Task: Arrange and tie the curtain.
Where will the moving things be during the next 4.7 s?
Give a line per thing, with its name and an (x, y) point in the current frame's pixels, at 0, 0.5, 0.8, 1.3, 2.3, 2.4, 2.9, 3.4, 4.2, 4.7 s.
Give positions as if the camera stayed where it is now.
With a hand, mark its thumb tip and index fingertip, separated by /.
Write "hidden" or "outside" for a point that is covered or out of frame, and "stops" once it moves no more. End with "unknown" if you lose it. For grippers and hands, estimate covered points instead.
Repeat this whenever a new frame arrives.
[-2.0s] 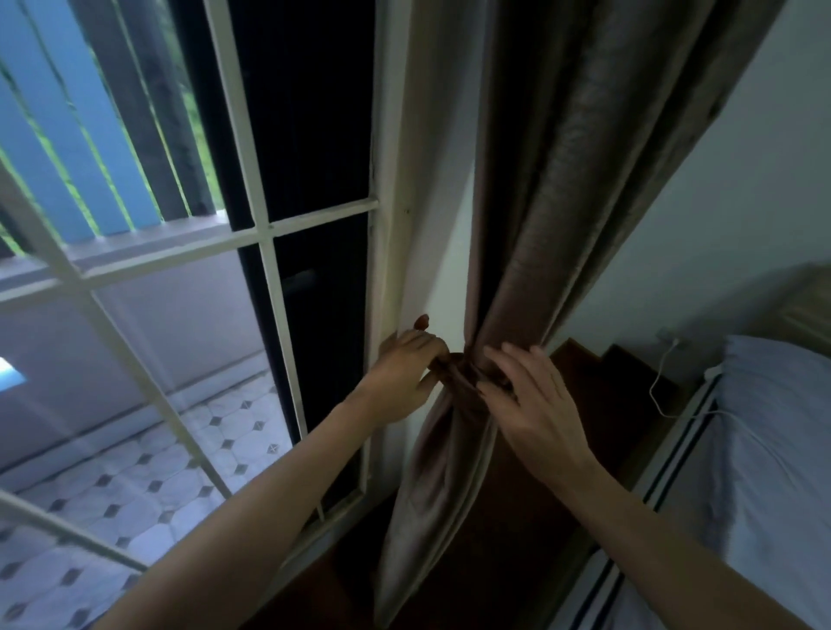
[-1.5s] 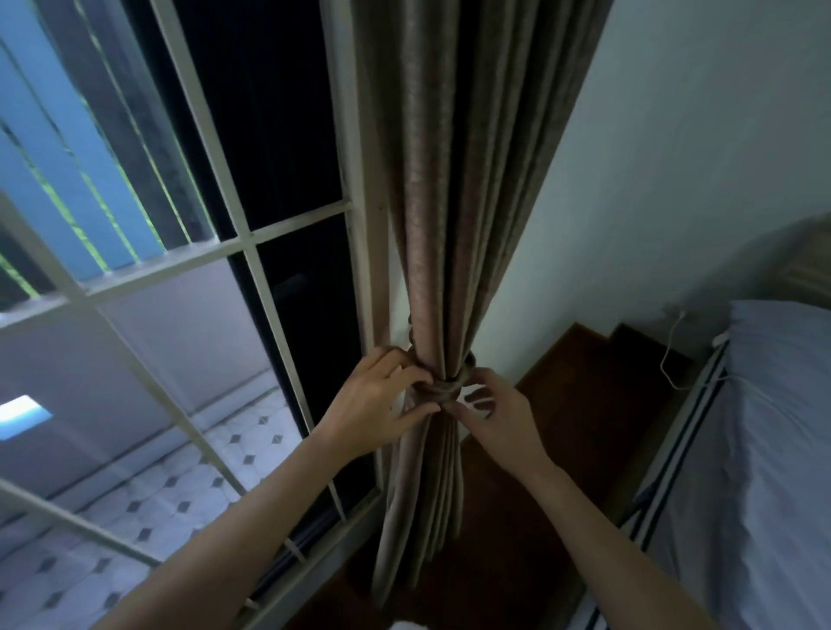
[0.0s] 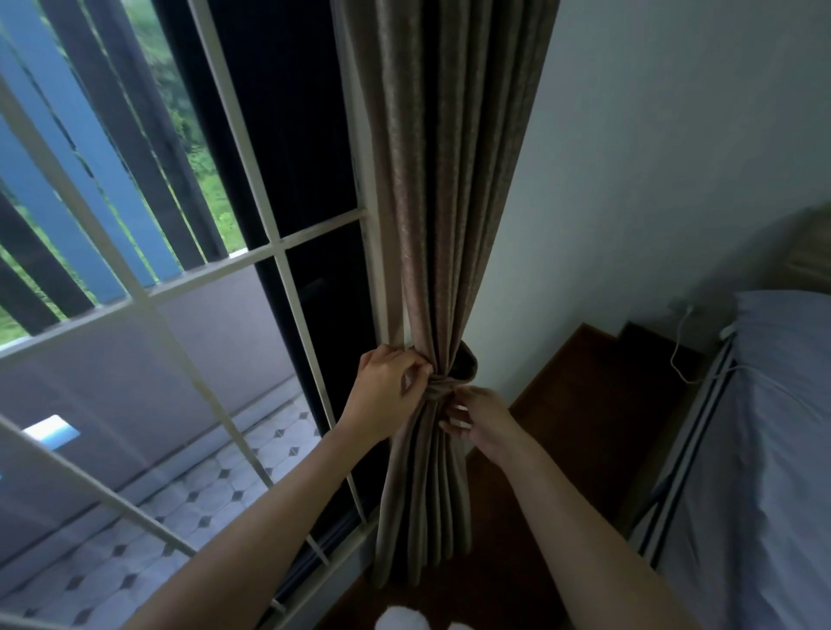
brown pleated curtain: (445, 260) (444, 252) (442, 258) (452, 275) (444, 269) (446, 268) (453, 276) (446, 302) stops
left hand: (425, 369)/(428, 370) (430, 365)/(414, 357) (423, 354)/(410, 362) (412, 409)/(407, 409) (417, 299)/(402, 285) (427, 303)/(405, 293) (385, 412)/(388, 397) (402, 432)/(395, 432) (362, 448)/(347, 415) outside/(116, 626)
right hand: (453, 389)/(443, 395) (483, 350)/(481, 348) (475, 345)/(459, 337) (447, 420)/(443, 423) (463, 301)/(451, 289) (462, 300)/(455, 293) (467, 415)/(468, 393) (451, 432)/(452, 436) (431, 446)/(452, 478) (238, 614)/(273, 568)

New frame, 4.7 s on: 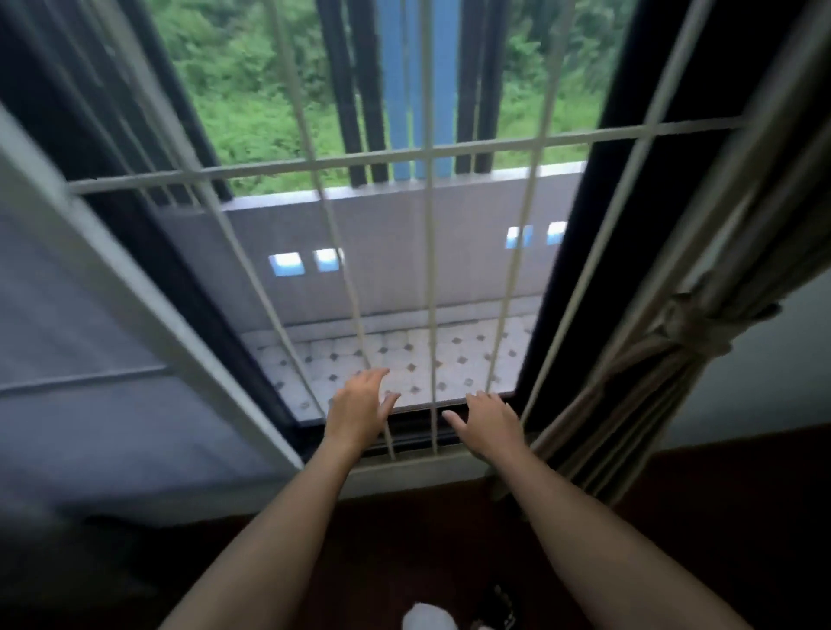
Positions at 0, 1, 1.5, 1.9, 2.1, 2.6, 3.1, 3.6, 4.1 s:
left hand: (397, 390)/(386, 367) outside outside outside outside outside outside outside outside
right hand: (446, 410)/(470, 402) outside outside outside outside outside outside outside outside

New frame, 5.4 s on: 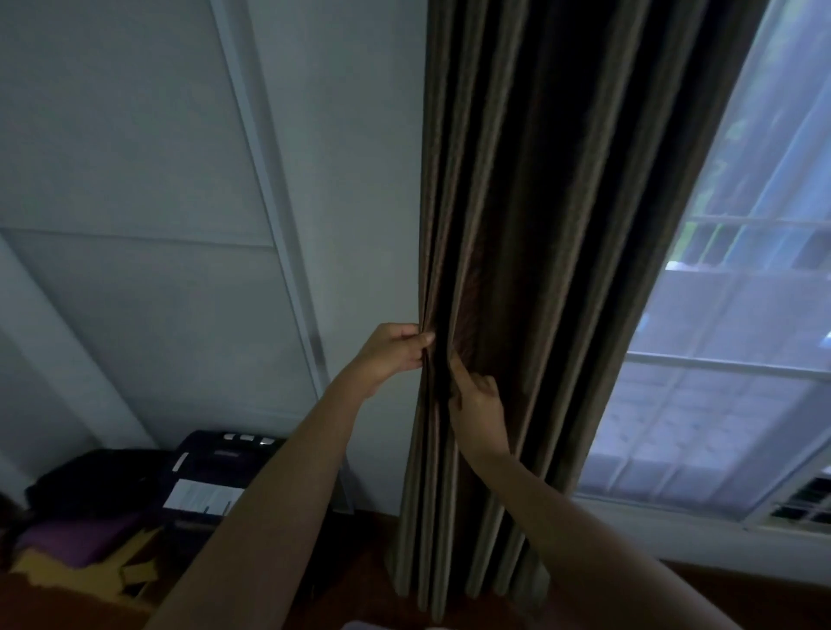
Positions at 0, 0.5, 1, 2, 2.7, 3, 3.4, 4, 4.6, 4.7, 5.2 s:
brown pleated curtain: (526, 299) (525, 307) (522, 296) (524, 303) (532, 299) (528, 301) (525, 300) (531, 304) (547, 294) (549, 297) (532, 293)
left hand: (434, 336)/(439, 339) (446, 347)/(449, 351) (443, 338)/(439, 348) (442, 337)/(446, 349) (456, 333)/(461, 331) (457, 330)/(465, 329) (461, 333)/(462, 342) (465, 338)/(473, 340) (486, 340)/(490, 329) (488, 339)/(493, 327) (514, 339)/(522, 332)
right hand: (460, 399)/(454, 348) (451, 418)/(443, 368) (577, 243)/(627, 171) (462, 405)/(454, 357) (609, 288)/(631, 233) (602, 307)/(610, 260) (516, 358)/(523, 307) (478, 396)/(472, 349) (622, 297)/(687, 250) (653, 296)/(697, 245) (540, 379)/(536, 333)

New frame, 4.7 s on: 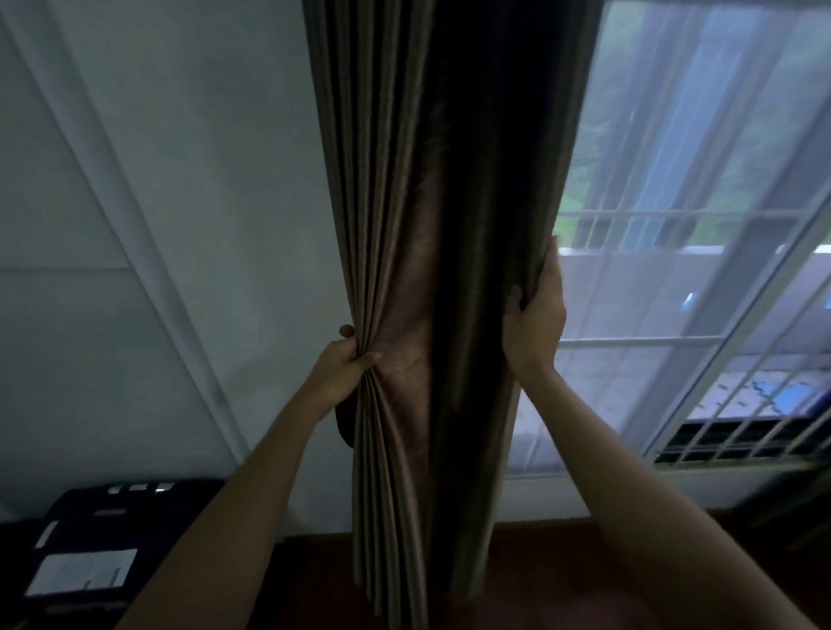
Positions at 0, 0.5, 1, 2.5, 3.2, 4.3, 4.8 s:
brown pleated curtain: (439, 299) (425, 296) (416, 299) (410, 299) (412, 308) (413, 325) (406, 323)
brown fabric tieback: (344, 423) (344, 423) (344, 423) (344, 423) (344, 423) (360, 424) (410, 436)
left hand: (381, 349)/(386, 336) (409, 345)/(416, 337) (427, 362)/(413, 357) (416, 390)/(412, 364) (386, 403)/(383, 389) (360, 405)/(372, 407) (401, 422)/(397, 420)
right hand: (526, 291)/(557, 241) (436, 383)/(427, 337) (414, 420)/(408, 368) (412, 379)/(425, 345) (406, 390)/(406, 369) (405, 375)/(424, 352) (396, 390)/(417, 367)

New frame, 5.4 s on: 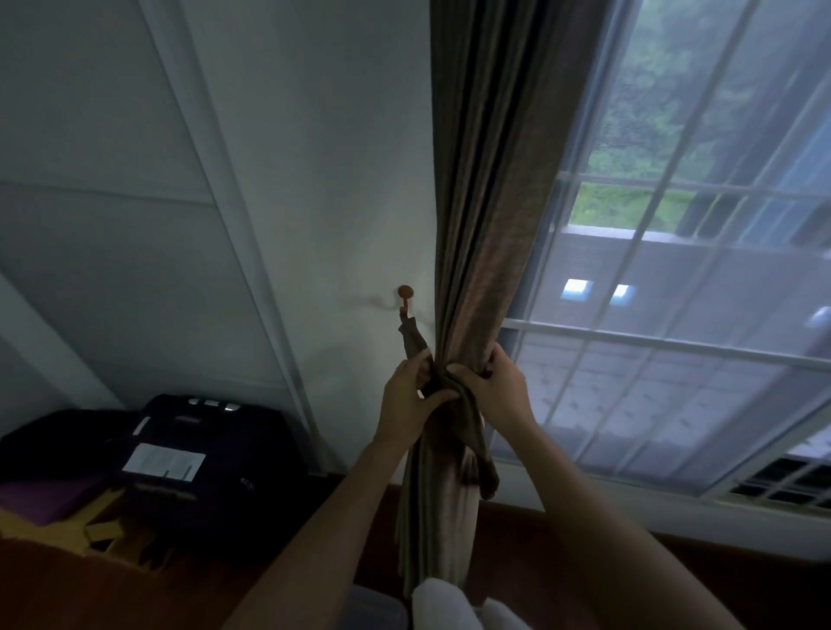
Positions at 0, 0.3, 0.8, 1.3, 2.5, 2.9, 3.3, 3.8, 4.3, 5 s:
brown pleated curtain: (473, 292) (477, 292) (478, 294) (469, 295) (451, 291) (454, 296) (456, 298) (454, 301) (449, 306) (468, 305)
brown fabric tieback: (461, 405) (470, 402) (478, 400) (473, 407) (450, 397) (439, 396) (435, 393) (423, 387) (429, 396) (426, 422)
left hand: (460, 386)/(442, 361) (475, 384)/(454, 352) (471, 375)/(454, 352) (471, 369)/(452, 357) (452, 371)/(436, 374) (421, 370)/(419, 342) (418, 368)/(422, 360) (382, 374)/(388, 369) (403, 395)/(394, 394) (432, 478)/(428, 485)
right hand: (451, 364)/(466, 348) (457, 363)/(464, 353) (484, 388)/(485, 370) (473, 386)/(473, 365) (444, 405)/(450, 370) (442, 393)/(445, 358) (430, 391)/(453, 351) (430, 399)/(453, 373) (426, 407)/(455, 385) (442, 405)/(435, 408)

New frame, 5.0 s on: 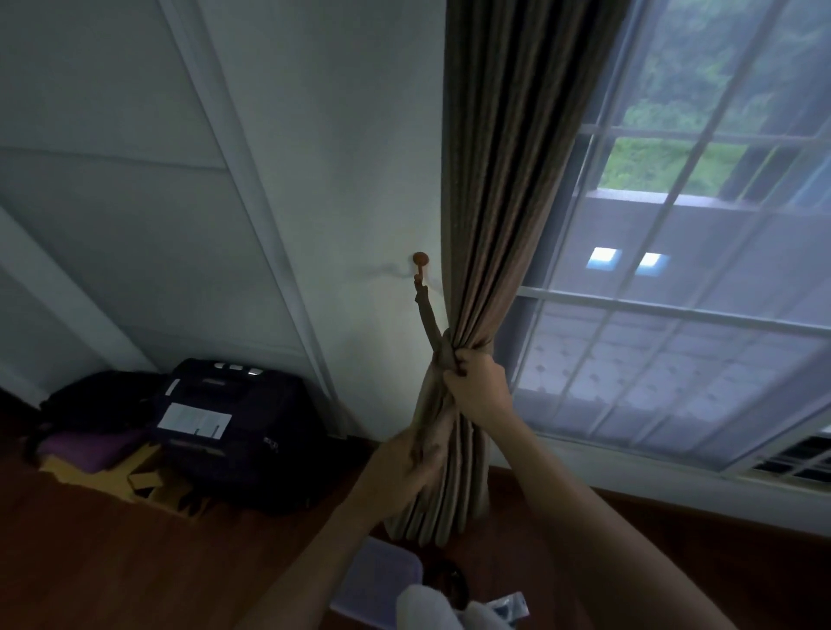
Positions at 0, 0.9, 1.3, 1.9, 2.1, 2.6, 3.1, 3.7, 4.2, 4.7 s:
brown pleated curtain: (483, 273) (476, 271) (499, 258) (419, 239) (372, 227) (333, 214) (340, 218) (444, 241) (455, 228) (460, 242)
brown fabric tieback: (438, 390) (469, 374) (479, 353) (509, 350) (464, 338) (406, 317) (405, 322) (437, 327) (451, 322) (446, 319)
left hand: (442, 444)/(438, 450) (439, 358)/(444, 373) (562, 351)/(581, 335) (484, 314)/(470, 278) (431, 330)/(411, 310) (386, 315)/(365, 297) (379, 320)/(371, 304) (410, 317)/(410, 312) (434, 312)/(424, 314) (415, 339)/(410, 334)
right hand: (454, 373)/(447, 377) (499, 394)/(496, 389) (531, 403)/(535, 420) (568, 345)/(569, 343) (519, 318)/(505, 319) (423, 275)/(420, 269) (416, 287)/(416, 281) (461, 322)/(459, 317) (472, 295)/(474, 291) (475, 343)/(470, 340)

